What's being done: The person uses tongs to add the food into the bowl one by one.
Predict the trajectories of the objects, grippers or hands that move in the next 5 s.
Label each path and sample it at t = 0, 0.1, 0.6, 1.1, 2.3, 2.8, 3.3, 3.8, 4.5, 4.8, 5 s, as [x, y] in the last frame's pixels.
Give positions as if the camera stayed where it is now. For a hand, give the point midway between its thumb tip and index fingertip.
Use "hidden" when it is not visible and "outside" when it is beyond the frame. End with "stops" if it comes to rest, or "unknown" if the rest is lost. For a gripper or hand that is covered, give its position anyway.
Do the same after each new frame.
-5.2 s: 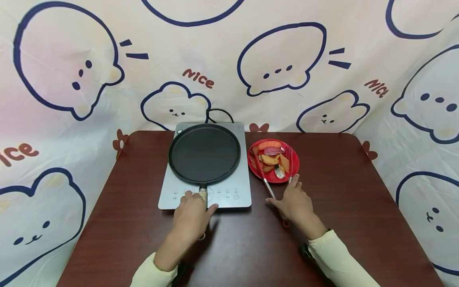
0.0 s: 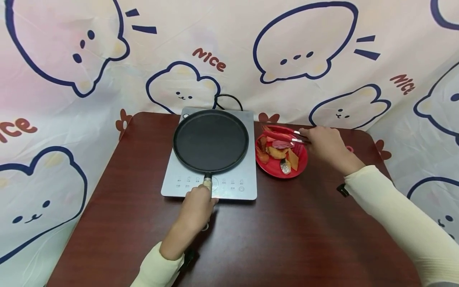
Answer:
red and steel tongs: [303, 138] [301, 137] [291, 131] [280, 127] [251, 126] [240, 124] [231, 123] [228, 121] [228, 122] [232, 119] [238, 116]
brown chicken wing: [268, 130] [266, 129] [256, 119] [245, 117] [220, 120] [209, 119] [203, 119] stops
right hand: [296, 143] [294, 141] [285, 136] [274, 132] [249, 129] [238, 126] [228, 124] [224, 123] [227, 123] [230, 124] [235, 120]

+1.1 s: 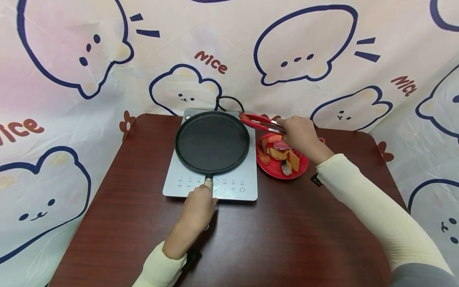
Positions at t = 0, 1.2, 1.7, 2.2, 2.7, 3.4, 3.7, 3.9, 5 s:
red and steel tongs: [280, 128] [252, 128] [241, 125] [232, 125] [229, 123] [230, 123] [233, 120] [239, 117] [308, 162]
brown chicken wing: [245, 118] [221, 121] [210, 121] [204, 121] stops
right hand: [275, 134] [250, 130] [239, 127] [229, 125] [225, 124] [228, 124] [231, 125] [236, 122] [302, 165]

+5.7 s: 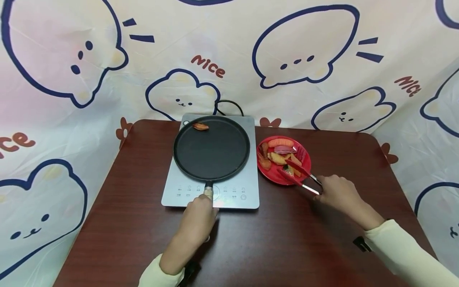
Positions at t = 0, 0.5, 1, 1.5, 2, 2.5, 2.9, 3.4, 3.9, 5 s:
red and steel tongs: [316, 187] [312, 193] [315, 192] [314, 193] [309, 194] [316, 185] [307, 192] [305, 197] [305, 197] [314, 183]
grey-white oyster: [288, 171] [288, 171] [288, 171] [288, 171] [288, 171] [288, 171] [288, 171] [284, 172] [284, 171] [283, 160]
right hand: [312, 194] [310, 205] [313, 197] [309, 204] [305, 203] [313, 192] [303, 205] [301, 207] [302, 207] [308, 192]

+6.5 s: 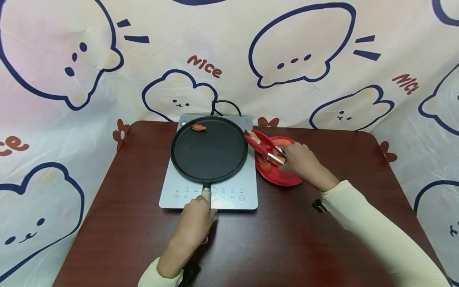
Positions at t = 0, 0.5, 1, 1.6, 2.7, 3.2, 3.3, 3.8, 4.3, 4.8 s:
red and steel tongs: [279, 155] [270, 151] [262, 146] [253, 144] [238, 138] stops
grey-white oyster: [252, 136] [246, 132] [240, 128] [230, 127] [217, 124] [216, 125] stops
right hand: [276, 165] [265, 161] [260, 157] [252, 154] [235, 143] stops

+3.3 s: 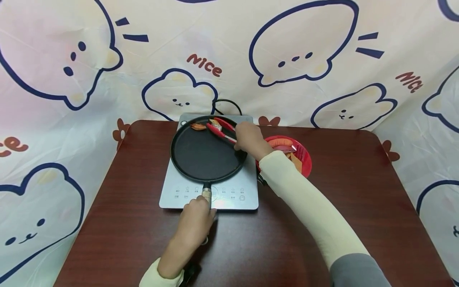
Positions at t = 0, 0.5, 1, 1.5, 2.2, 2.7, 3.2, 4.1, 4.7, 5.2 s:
red and steel tongs: [235, 138] [234, 138] [235, 138] [235, 137] [277, 147] [307, 171] [317, 185] [314, 188] stops
right hand: [233, 144] [232, 143] [232, 143] [234, 144] [272, 154] [301, 178] [313, 194] [311, 201] [309, 202] [312, 200]

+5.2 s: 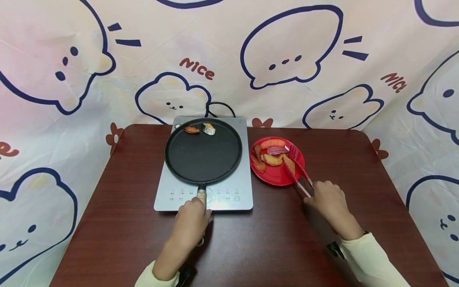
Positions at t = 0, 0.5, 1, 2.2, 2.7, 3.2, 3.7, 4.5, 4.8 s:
red and steel tongs: [308, 187] [310, 190] [309, 190] [304, 187] [305, 188] [307, 188] [305, 184] [285, 169] [274, 165]
orange triangular food slice: [289, 164] [289, 164] [289, 164] [289, 164] [287, 166] [287, 165] [284, 158] [260, 144] [250, 142]
right hand: [306, 198] [307, 201] [306, 200] [301, 200] [303, 200] [304, 199] [300, 193] [279, 175] [269, 170]

